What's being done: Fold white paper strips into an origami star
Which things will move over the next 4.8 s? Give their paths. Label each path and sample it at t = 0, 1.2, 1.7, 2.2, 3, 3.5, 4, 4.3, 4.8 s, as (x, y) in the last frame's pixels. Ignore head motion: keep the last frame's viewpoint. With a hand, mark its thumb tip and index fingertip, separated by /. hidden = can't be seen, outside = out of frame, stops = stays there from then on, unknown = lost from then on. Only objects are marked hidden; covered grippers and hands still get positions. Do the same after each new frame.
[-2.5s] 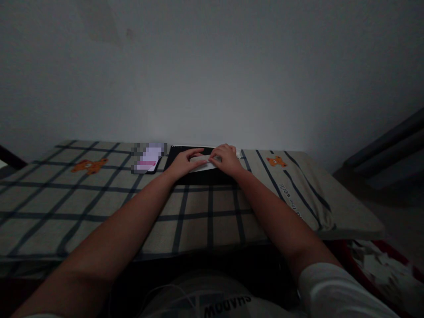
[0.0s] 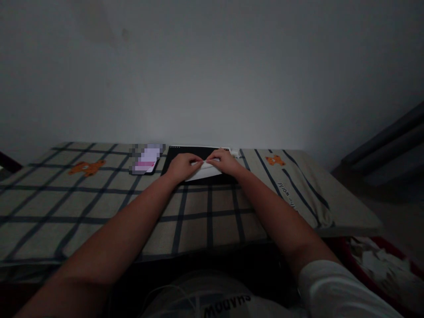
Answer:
right hand: (208, 161)/(207, 162) (213, 155)/(211, 158) (213, 151)/(213, 146) (207, 154)/(208, 158) stops

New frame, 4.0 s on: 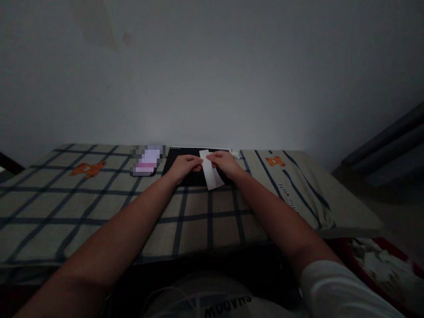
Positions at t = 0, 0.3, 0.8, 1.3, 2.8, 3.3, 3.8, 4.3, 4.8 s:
white paper strip: (209, 170) (208, 171) (209, 173) (207, 171) (207, 161) (205, 158) (205, 156) (204, 155) (203, 152)

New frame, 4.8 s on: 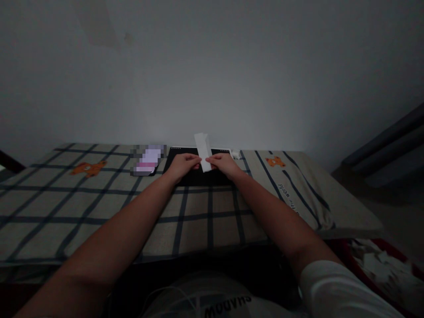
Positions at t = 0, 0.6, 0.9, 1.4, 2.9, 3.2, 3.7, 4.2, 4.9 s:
white paper strip: (203, 152) (200, 149) (198, 147) (203, 153) (206, 165) (206, 167) (206, 168) (208, 172) (206, 172)

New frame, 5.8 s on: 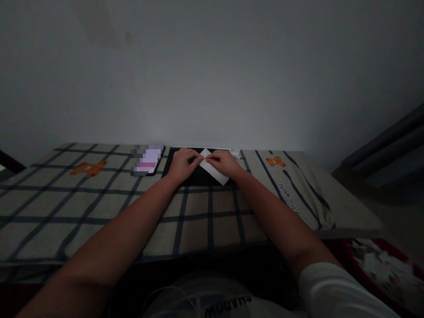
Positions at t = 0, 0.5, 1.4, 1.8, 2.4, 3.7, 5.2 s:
white paper strip: (213, 168) (206, 157) (204, 157) (201, 153) (203, 159) (202, 155) (207, 151)
right hand: (207, 161)/(204, 162) (209, 162)/(207, 164) (206, 163)/(207, 163) (212, 158)/(212, 159) (208, 161)/(209, 161) (219, 156)/(220, 156) (214, 157)/(214, 159)

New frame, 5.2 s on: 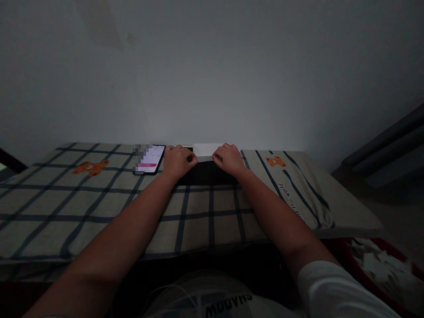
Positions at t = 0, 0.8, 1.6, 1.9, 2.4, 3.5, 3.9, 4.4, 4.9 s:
white paper strip: (208, 151) (206, 152) (206, 150) (207, 143) (196, 152) (197, 150) (200, 151) (202, 154) (202, 147)
left hand: (195, 157)/(195, 159) (200, 160)/(201, 160) (200, 159)/(202, 155) (203, 155)/(204, 158) (197, 155)/(198, 160) (201, 157)/(201, 149) (201, 153)/(203, 152) (204, 154)/(207, 152) (204, 154)/(207, 149)
right hand: (215, 157)/(215, 158) (210, 159)/(211, 160) (212, 158)/(212, 159) (213, 155)/(213, 156) (207, 157)/(204, 153) stops

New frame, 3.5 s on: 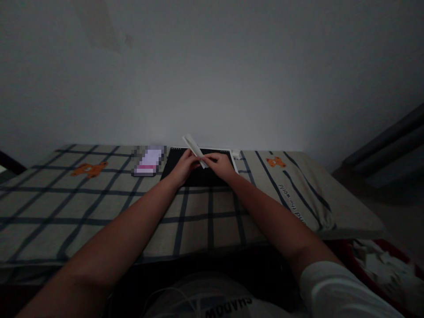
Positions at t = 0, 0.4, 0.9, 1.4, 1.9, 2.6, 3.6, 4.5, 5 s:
white paper strip: (196, 151) (199, 152) (201, 155) (201, 148) (203, 156) (204, 160) (204, 161) (205, 164) (205, 166)
left hand: (200, 158)/(201, 150) (200, 154)/(203, 153) (203, 155)/(206, 153) (203, 155)/(207, 150) (204, 157)/(206, 156) (206, 160)/(208, 160) (202, 155)/(200, 154) (202, 157)/(200, 158) (200, 154)/(199, 158)
right hand: (203, 159)/(200, 159) (203, 159)/(201, 160) (205, 156)/(203, 157) (205, 157)/(203, 157) (206, 156)/(208, 155) (208, 156)/(206, 157) (208, 157)/(206, 159) stops

